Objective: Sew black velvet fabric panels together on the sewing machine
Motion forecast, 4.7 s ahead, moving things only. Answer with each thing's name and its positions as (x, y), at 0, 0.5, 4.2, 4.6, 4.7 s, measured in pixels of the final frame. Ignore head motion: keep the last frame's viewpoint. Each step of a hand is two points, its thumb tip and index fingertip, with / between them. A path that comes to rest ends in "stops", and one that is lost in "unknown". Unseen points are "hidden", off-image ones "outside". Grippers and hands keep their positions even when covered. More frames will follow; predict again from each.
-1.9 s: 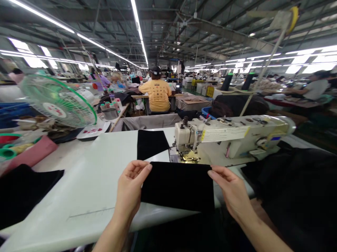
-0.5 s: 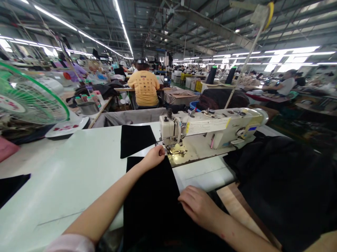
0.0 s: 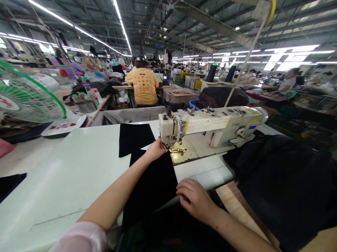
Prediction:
black velvet panel: (151, 181) (151, 172) (127, 134) stops
black velvet panel: hidden hidden (136, 234) (147, 208) (147, 197)
left hand: (164, 150)/(164, 146) (166, 198)/(177, 190) unknown
right hand: (182, 195)/(176, 198) (182, 190)/(172, 188) (214, 247)/(200, 232) (181, 214)/(186, 225) (176, 188)/(185, 199)

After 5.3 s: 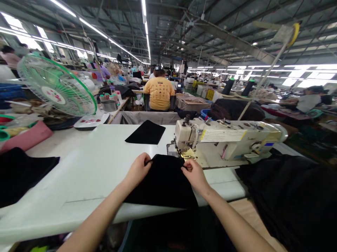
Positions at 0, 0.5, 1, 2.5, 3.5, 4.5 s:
black velvet panel: (164, 181) (175, 183) (177, 179) (152, 185) (164, 181) (163, 150)
left hand: (151, 163)/(150, 163) (154, 167)/(152, 164) (151, 160)/(148, 159) (163, 141)/(161, 139) (178, 154)/(178, 151) (178, 167)/(183, 167)
right hand: (183, 168)/(184, 168) (203, 169)/(202, 166) (209, 168)/(207, 167) (196, 198)/(195, 194) (194, 198)/(188, 199) (186, 166)/(181, 165)

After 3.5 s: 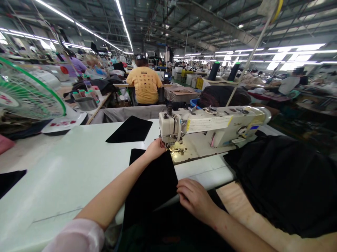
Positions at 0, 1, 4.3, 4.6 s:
black velvet panel: (151, 180) (148, 148) (132, 137) (132, 137)
black velvet panel: hidden hidden (155, 224) (151, 208)
left hand: (165, 149)/(164, 147) (165, 164)/(171, 163) unknown
right hand: (183, 194)/(176, 196) (174, 161)/(169, 161) outside (188, 210)/(187, 216)

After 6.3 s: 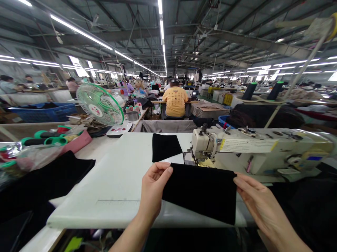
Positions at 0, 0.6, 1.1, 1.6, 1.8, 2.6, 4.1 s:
black velvet panel: (200, 192) (199, 183) (179, 187) (181, 200) (183, 192) (182, 185) (185, 183)
right hand: (234, 179)/(233, 174) (234, 176)/(233, 175) (226, 203)/(226, 199) (216, 222)/(209, 222) (216, 216)/(211, 217) (217, 216)/(208, 213) (218, 222)/(214, 219)

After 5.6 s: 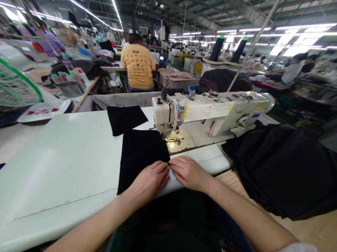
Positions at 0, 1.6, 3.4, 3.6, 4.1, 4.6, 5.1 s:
black velvet panel: hidden (286, 165) (198, 219) (174, 201) hidden (149, 200) (164, 165)
left hand: (169, 175)/(171, 171) (147, 145)/(150, 138) (174, 173)/(179, 177) (137, 150)/(134, 148) unknown
right hand: (173, 172)/(168, 170) (266, 165)/(262, 168) (253, 187)/(197, 180) (208, 161)/(203, 153) unknown

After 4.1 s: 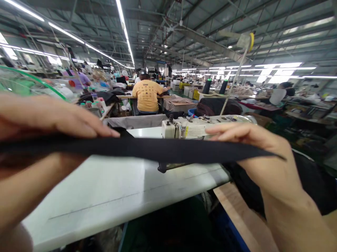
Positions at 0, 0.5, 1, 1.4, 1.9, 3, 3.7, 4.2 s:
black velvet panel: (153, 149) (162, 194) (171, 175) (169, 182) (176, 176) (177, 168) (176, 164) (154, 177)
right hand: (218, 143)/(218, 141) (188, 199)/(194, 207) (188, 166)/(190, 168) (186, 165)/(187, 167) (199, 166)/(198, 165) (203, 157)/(205, 158) (202, 155)/(201, 155) (191, 185)/(189, 171)

